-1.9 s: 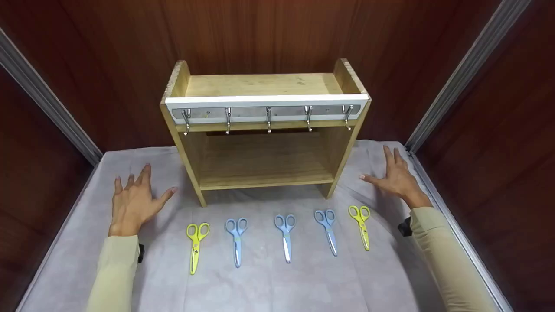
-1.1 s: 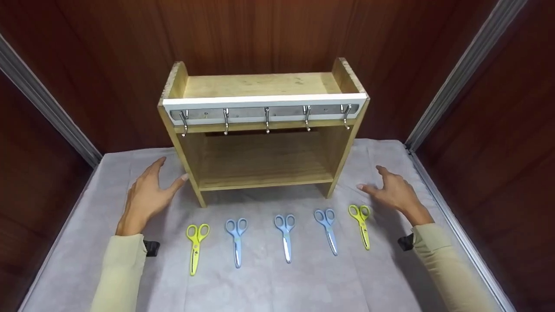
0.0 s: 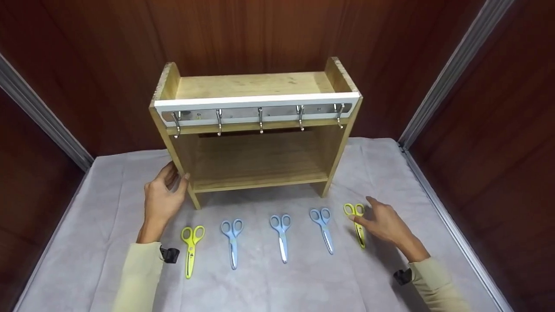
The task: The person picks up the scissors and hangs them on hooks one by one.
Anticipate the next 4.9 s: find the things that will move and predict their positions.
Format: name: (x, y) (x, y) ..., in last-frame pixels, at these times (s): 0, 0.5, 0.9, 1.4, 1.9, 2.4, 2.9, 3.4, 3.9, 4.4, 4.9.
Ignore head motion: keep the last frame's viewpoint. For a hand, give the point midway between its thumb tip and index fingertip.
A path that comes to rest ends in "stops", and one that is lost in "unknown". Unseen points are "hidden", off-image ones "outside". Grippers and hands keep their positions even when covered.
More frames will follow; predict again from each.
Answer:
yellow scissors: (357, 222) (357, 222) (357, 221) (357, 221) (357, 221) (360, 219) (361, 216) (354, 205) (341, 200) (332, 192) (332, 177)
right hand: (364, 204) (360, 213) (361, 212) (363, 210) (363, 209) (367, 214) (367, 214) (353, 204) (340, 196) (331, 188) (331, 174)

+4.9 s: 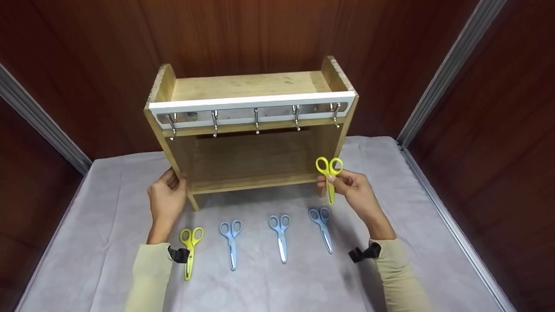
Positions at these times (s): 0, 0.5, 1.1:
yellow scissors: (330, 177) (329, 162) hidden
right hand: (329, 174) (329, 159) unknown

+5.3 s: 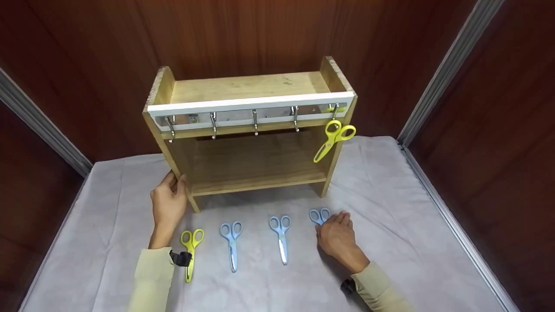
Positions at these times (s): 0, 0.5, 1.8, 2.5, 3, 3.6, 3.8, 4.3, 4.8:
light blue scissors: (323, 227) (324, 223) (320, 206) (307, 189) (305, 177) (308, 164) (307, 157) (303, 151) (304, 147)
right hand: (333, 217) (336, 216) (319, 206) (306, 189) (304, 179) (308, 165) (305, 158) (301, 151) (303, 147)

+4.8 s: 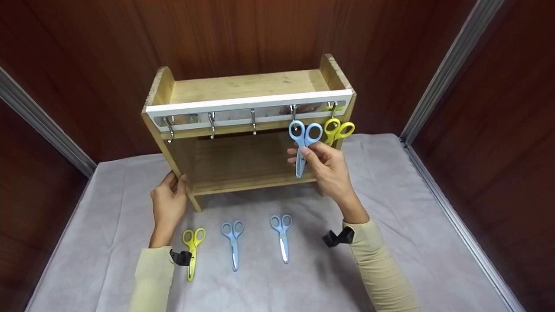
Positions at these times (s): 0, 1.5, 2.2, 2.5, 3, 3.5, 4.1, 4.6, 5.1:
left hand: (188, 170) (187, 170) (191, 182) (203, 195) (235, 206) (252, 214) (267, 219) (278, 223) (280, 222)
right hand: (302, 145) (317, 156) (333, 159) (340, 157) (346, 151) (343, 145) stops

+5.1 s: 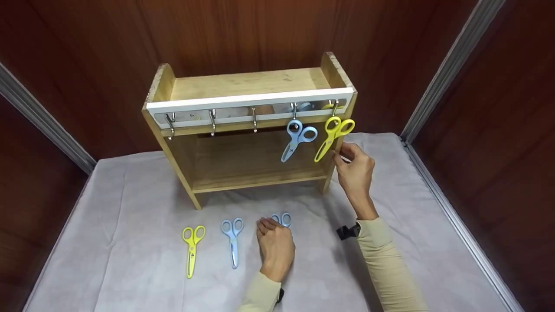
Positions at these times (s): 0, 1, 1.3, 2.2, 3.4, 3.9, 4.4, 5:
light blue scissors: (283, 231) (276, 223) (270, 221) (272, 204) (262, 160) (262, 149) (260, 147) (259, 143)
left hand: (280, 220) (281, 224) (277, 224) (284, 200) (276, 158) (276, 146) (273, 146) (254, 160)

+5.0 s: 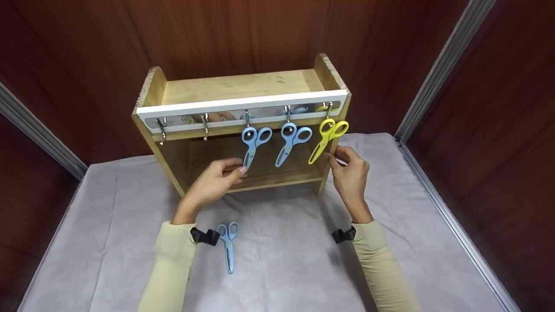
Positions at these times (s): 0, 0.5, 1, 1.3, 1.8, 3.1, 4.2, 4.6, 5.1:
light blue scissors: (229, 243) (229, 243) (229, 243) (229, 243) (229, 243) (229, 241) (229, 221) (229, 214) (223, 202)
left hand: (249, 163) (240, 179) (242, 200) (235, 207) (223, 224) (223, 229) (238, 219) (240, 211) (235, 198)

